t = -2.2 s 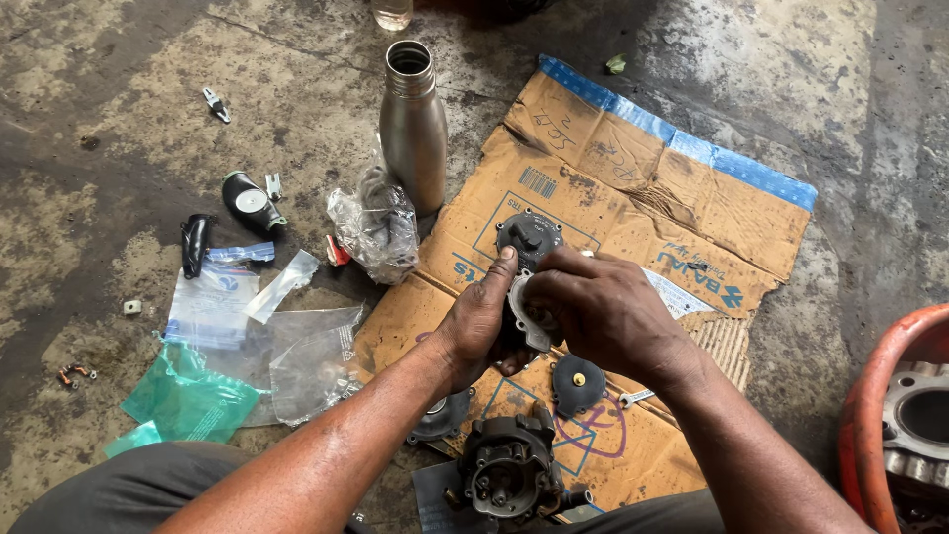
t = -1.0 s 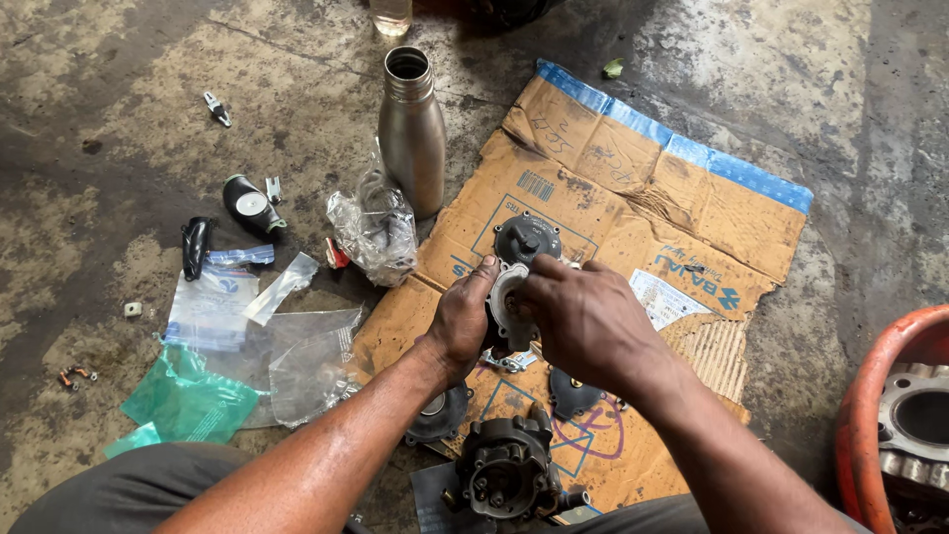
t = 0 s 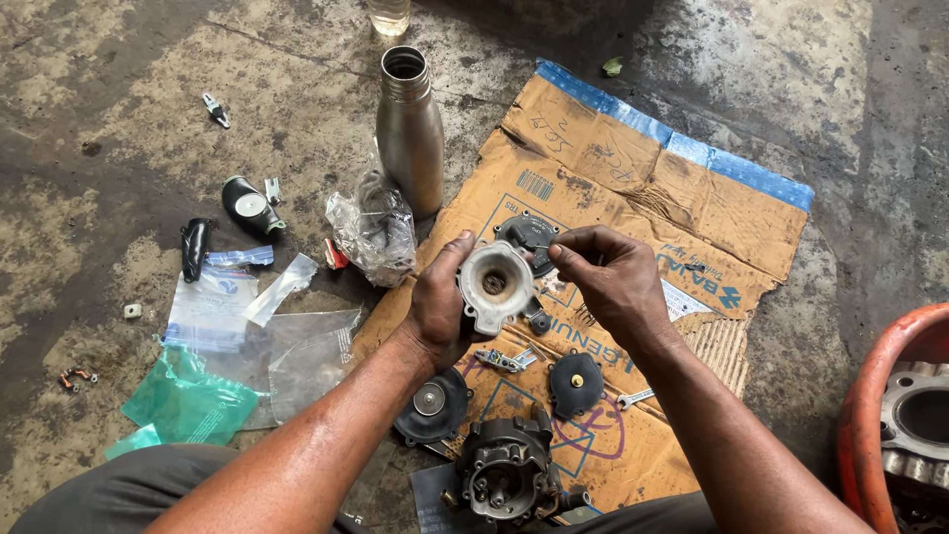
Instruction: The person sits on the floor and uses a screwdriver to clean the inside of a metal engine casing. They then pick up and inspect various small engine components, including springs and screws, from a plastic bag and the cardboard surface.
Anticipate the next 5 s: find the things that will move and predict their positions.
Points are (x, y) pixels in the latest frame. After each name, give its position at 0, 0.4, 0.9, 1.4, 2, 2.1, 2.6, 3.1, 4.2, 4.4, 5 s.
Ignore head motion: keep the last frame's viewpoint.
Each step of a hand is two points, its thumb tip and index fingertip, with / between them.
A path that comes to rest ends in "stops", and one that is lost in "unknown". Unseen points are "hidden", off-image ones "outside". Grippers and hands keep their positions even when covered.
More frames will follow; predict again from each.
round silver metal casing cover: (495, 285) (500, 287) (527, 283) (533, 287) (542, 279) (536, 275) (535, 271) (537, 270) (520, 267) (505, 262) (507, 266)
left hand: (467, 232)/(524, 255) (472, 233)/(525, 253) (491, 246)/(538, 256) (501, 249)/(550, 247) (506, 245)/(547, 231) (505, 245)/(545, 229) (503, 241)/(546, 226) (507, 240)/(551, 225) (488, 226)/(534, 236) (472, 219)/(516, 240) (471, 224)/(514, 235)
right hand: (556, 251)/(555, 248) (556, 248)/(552, 249) (550, 279)/(548, 263) (548, 275)/(550, 263) (554, 259)/(561, 252) (547, 268)/(555, 261) (546, 268)/(554, 261) (550, 265)/(556, 260) (615, 230)/(611, 222) (623, 286)/(615, 273) (745, 243)/(759, 222)

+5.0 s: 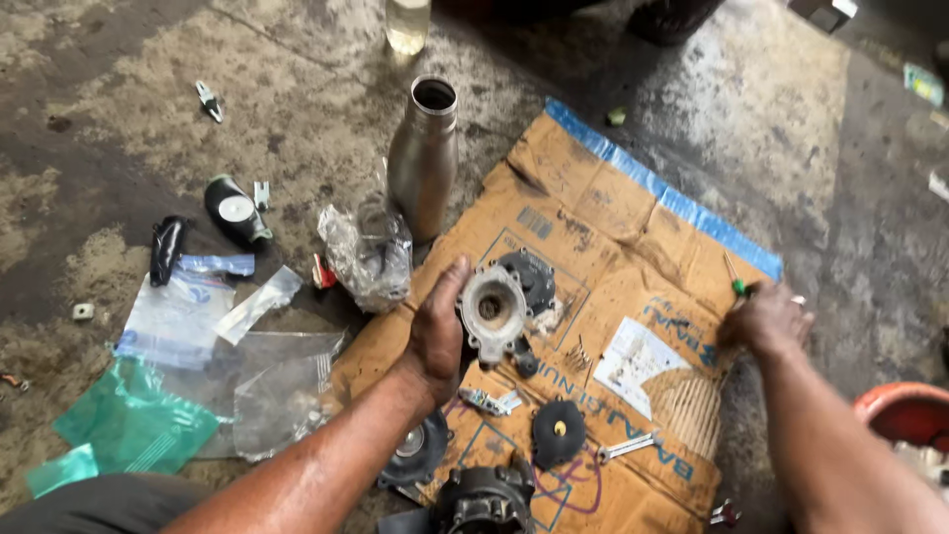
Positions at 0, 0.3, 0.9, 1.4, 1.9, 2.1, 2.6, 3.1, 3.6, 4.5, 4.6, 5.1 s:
round silver metal casing cover: (492, 309) (501, 308) (525, 351) (533, 367) (538, 351) (536, 370) (545, 378) (528, 359) (494, 322) stops
small green-handled screwdriver: (738, 286) (712, 263) (564, 356) (556, 326) (575, 315) (555, 332) (578, 345) (576, 351) (540, 362) (551, 346) (554, 351) (547, 353)
left hand: (458, 259)/(503, 275) (472, 263)/(509, 286) (505, 269)/(548, 325) (524, 304)/(536, 351) (523, 298)/(542, 338) (539, 314)/(536, 357) (538, 326)/(542, 361) (511, 313)/(542, 336) (474, 285)/(503, 311) (481, 257)/(526, 280) (488, 270)/(529, 279) (475, 277)/(526, 286)
right hand: (732, 304)/(745, 284) (715, 282)/(718, 264) (552, 352)/(561, 320) (542, 320)/(554, 282) (553, 305)/(577, 283) (539, 326)/(563, 298) (560, 327)/(575, 327) (570, 342)/(576, 339) (524, 348)/(536, 345) (542, 333)/(548, 322) (541, 341)/(545, 328) (530, 340)/(531, 329)

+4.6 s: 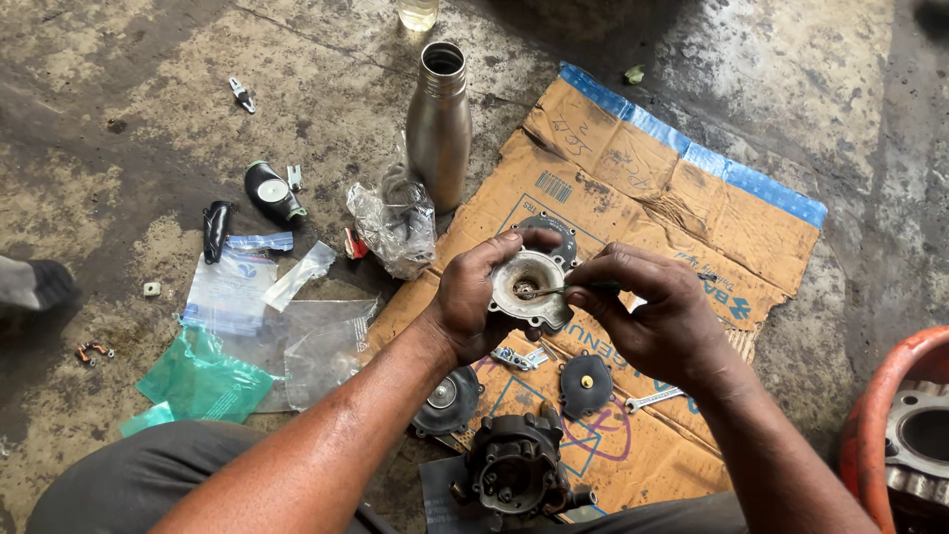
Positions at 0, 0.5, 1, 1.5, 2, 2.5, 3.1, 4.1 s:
round silver metal casing cover: (529, 289) (524, 289) (520, 269) (518, 265) (540, 328) (535, 324) (541, 315) (527, 277)
small green-handled screwdriver: (571, 289) (556, 290) (567, 272) (555, 273) (573, 306) (578, 307) (584, 309) hidden
left hand: (511, 233)/(555, 239) (497, 240)/(551, 246) (477, 224)/(528, 222) (471, 218)/(530, 217) (539, 261)/(568, 297) (529, 245)/(568, 295) (523, 249)/(563, 295) (497, 207)/(546, 258)
right hand: (569, 298)/(572, 284) (557, 297)/(557, 285) (570, 277)/(574, 268) (552, 280)/(559, 268) (576, 312)/(568, 300) (574, 336)/(544, 315) (568, 314)/(571, 295) (558, 325)/(547, 319)

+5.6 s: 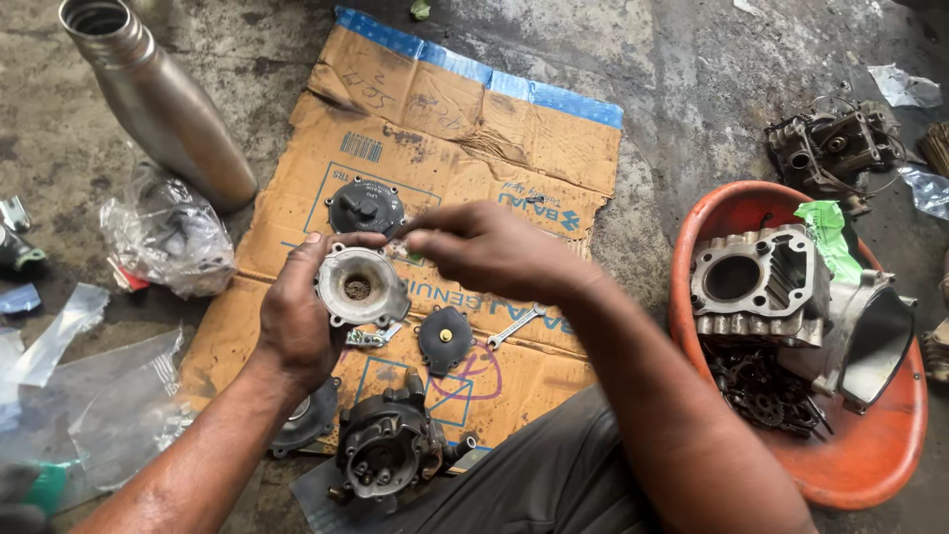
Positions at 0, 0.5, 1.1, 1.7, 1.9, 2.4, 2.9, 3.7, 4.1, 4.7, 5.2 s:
round silver metal casing cover: (359, 286) (345, 256) (550, 195) (553, 201) (478, 153) (336, 218) (359, 241) (353, 233) (361, 206) (390, 212) (322, 234)
small green-handled screwdriver: (412, 252) (393, 289) (570, 172) (568, 174) (543, 183) (447, 218) (410, 208) (391, 225) (383, 225) (369, 226) (358, 226)
left hand: (309, 235)/(375, 241) (275, 215)/(339, 207) (310, 219)/(368, 225) (307, 220)/(357, 233) (347, 226)/(380, 223) (284, 206)/(348, 197) (283, 210)/(370, 207) (296, 203)/(371, 207) (376, 257)/(321, 163) (411, 271)/(365, 169) (277, 188)/(344, 212)
right hand: (414, 245)/(399, 243) (387, 225)/(373, 272) (553, 170)/(567, 170) (564, 164)/(567, 174) (505, 146)/(485, 151) (459, 231)/(427, 210) (420, 202)/(425, 176) (372, 244)/(378, 219) (403, 212)/(390, 244) (410, 247)/(381, 253) (348, 237)/(337, 215)

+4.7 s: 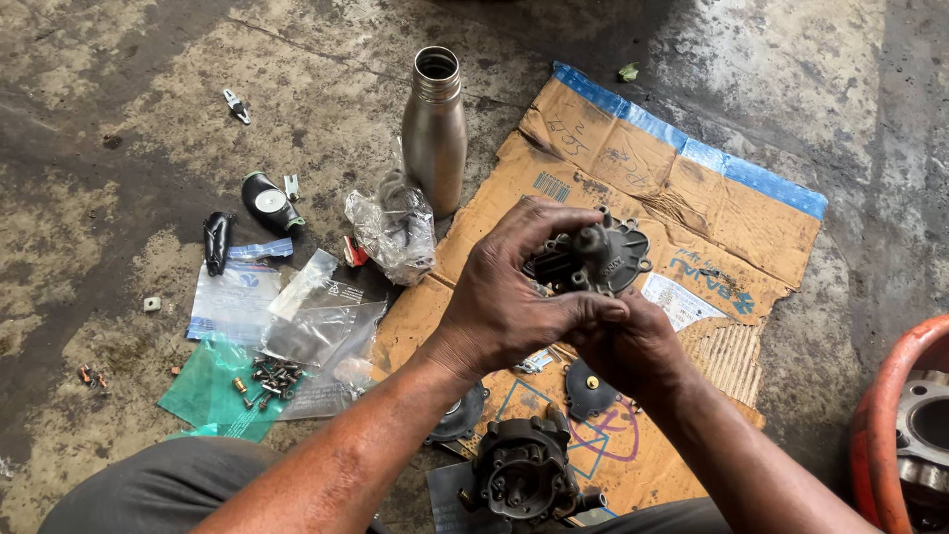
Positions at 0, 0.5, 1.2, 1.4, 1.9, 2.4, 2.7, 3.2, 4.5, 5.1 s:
round silver metal casing cover: (596, 257) (523, 259) (525, 255) (527, 254) (527, 252) (533, 266) (534, 271) (551, 252) (516, 245) (531, 242)
small green-handled screwdriver: (579, 265) (568, 263) (575, 263) (577, 259) (575, 266) (557, 259) (563, 277) hidden (524, 248) (529, 242)
left hand: (626, 318)/(602, 217) (502, 213)/(544, 245) (491, 209)/(546, 241) (491, 209)/(546, 238) (491, 204)/(545, 239) (527, 209)/(532, 273) (560, 239)/(550, 267) (559, 249)/(544, 229) (474, 216)/(509, 243) (489, 180)/(529, 239)
right hand: (593, 290)/(560, 287) (556, 270)/(552, 249) (559, 266)/(566, 252) (565, 263)/(570, 248) (562, 269)/(566, 259) (562, 279)/(559, 264) (559, 281)/(560, 274) (558, 275)/(562, 264) (534, 264)/(527, 248) (542, 276)/(529, 253)

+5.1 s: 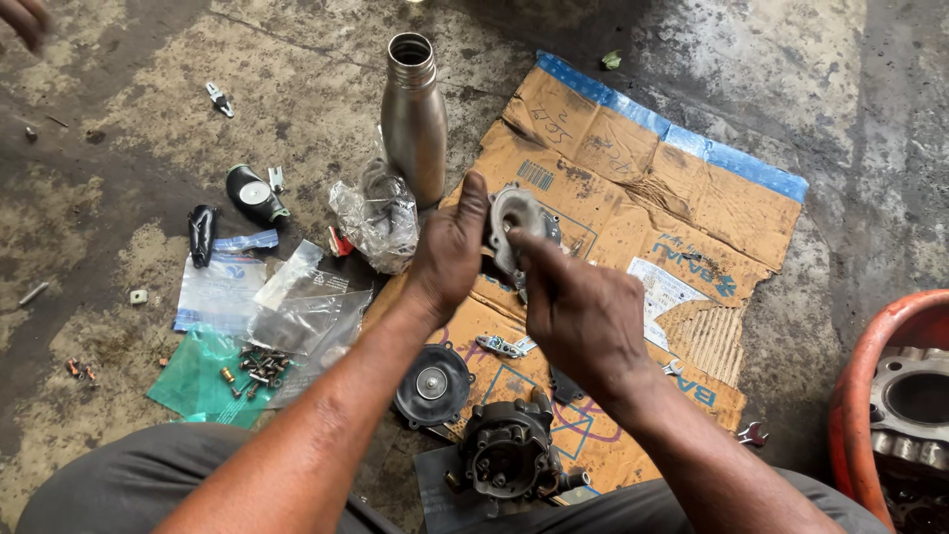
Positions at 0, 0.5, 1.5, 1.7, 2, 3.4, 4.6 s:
round silver metal casing cover: (515, 230) (506, 236) (505, 239) (512, 236) (520, 217) (504, 354) (492, 370)
small green-handled screwdriver: (512, 230) (505, 236) (500, 246) (513, 234) (526, 226) hidden hidden
left hand: (472, 170)/(514, 228) (478, 188)/(513, 226) (476, 163)/(512, 188) (500, 188)/(515, 203) (493, 191)/(524, 173) (543, 278)/(544, 325) (542, 310)/(544, 342)
right hand: (525, 262)/(512, 240) (521, 270)/(514, 244) (522, 277)/(506, 254) (525, 263)/(520, 242) (536, 251)/(534, 233) (540, 347)/(505, 337) (541, 359)/(501, 367)

